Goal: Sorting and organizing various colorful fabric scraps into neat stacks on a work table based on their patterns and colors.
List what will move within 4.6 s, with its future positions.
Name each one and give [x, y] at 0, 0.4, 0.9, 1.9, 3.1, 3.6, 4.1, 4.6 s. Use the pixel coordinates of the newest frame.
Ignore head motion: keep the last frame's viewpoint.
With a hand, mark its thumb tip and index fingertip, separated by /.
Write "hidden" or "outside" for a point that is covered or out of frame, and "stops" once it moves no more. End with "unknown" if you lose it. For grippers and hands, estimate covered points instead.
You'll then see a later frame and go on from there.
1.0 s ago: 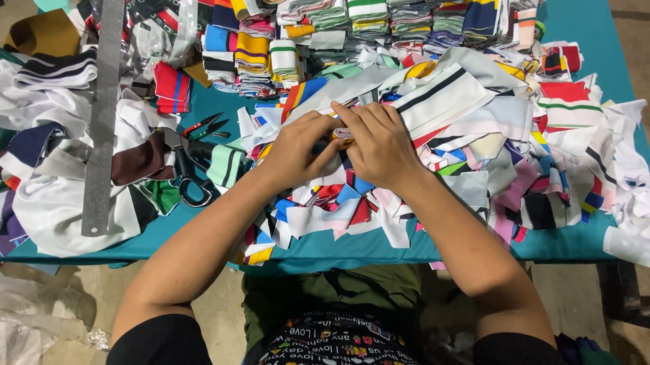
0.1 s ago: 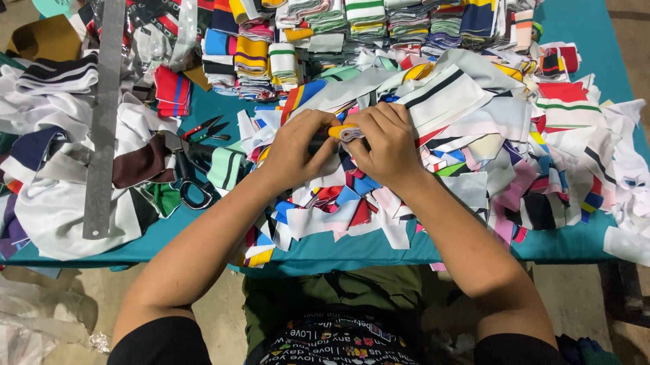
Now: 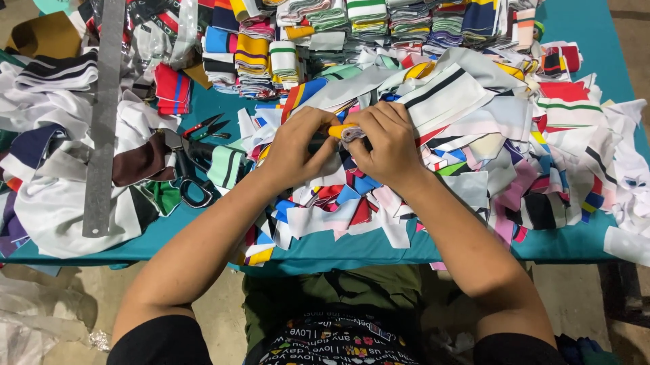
left hand: [336, 136]/[339, 125] [338, 144]/[340, 133] [339, 144]/[341, 133] [337, 143]/[340, 129] [329, 141]/[327, 129] [340, 137]/[337, 128] [335, 128]/[338, 129] [327, 124]/[327, 133]
right hand: [357, 130]/[345, 122] [351, 139]/[337, 121] [339, 143]/[326, 109] [348, 139]/[336, 117] [344, 137]/[339, 129] [355, 121]/[343, 119] [345, 126]/[337, 120] [343, 122]/[336, 120]

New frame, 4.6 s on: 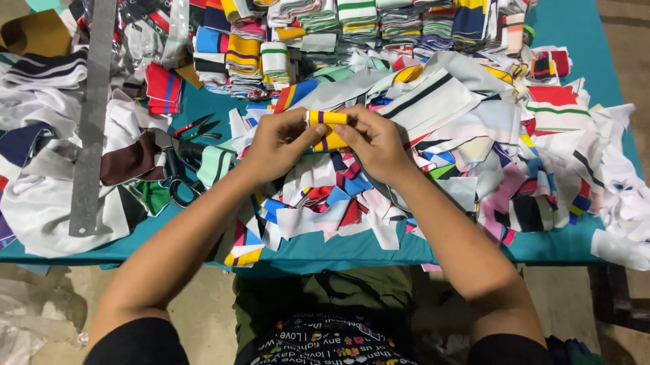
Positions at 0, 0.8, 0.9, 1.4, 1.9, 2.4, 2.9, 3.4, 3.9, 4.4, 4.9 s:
folded yellow fabric with purple stripe: [328, 129] [271, 88] [261, 70] [241, 23] [244, 45] [238, 79] [246, 86] [246, 40] [240, 50] stops
left hand: [321, 123]/[322, 132] [254, 82]/[256, 80] [230, 68]/[232, 65] [210, 68]/[194, 44] [217, 71]/[197, 40] [234, 80]/[234, 71] [241, 85]/[242, 80] [233, 77]/[232, 66] [223, 75]/[216, 69] stops
right hand: [337, 121]/[330, 119] [283, 84]/[283, 83] [273, 67]/[275, 70] [256, 20]/[253, 24] [253, 35]/[247, 33] [250, 75]/[246, 69] [252, 82]/[251, 71] [255, 32]/[254, 31] [242, 43]/[249, 36] [233, 65]/[229, 50] [240, 61]/[226, 42]

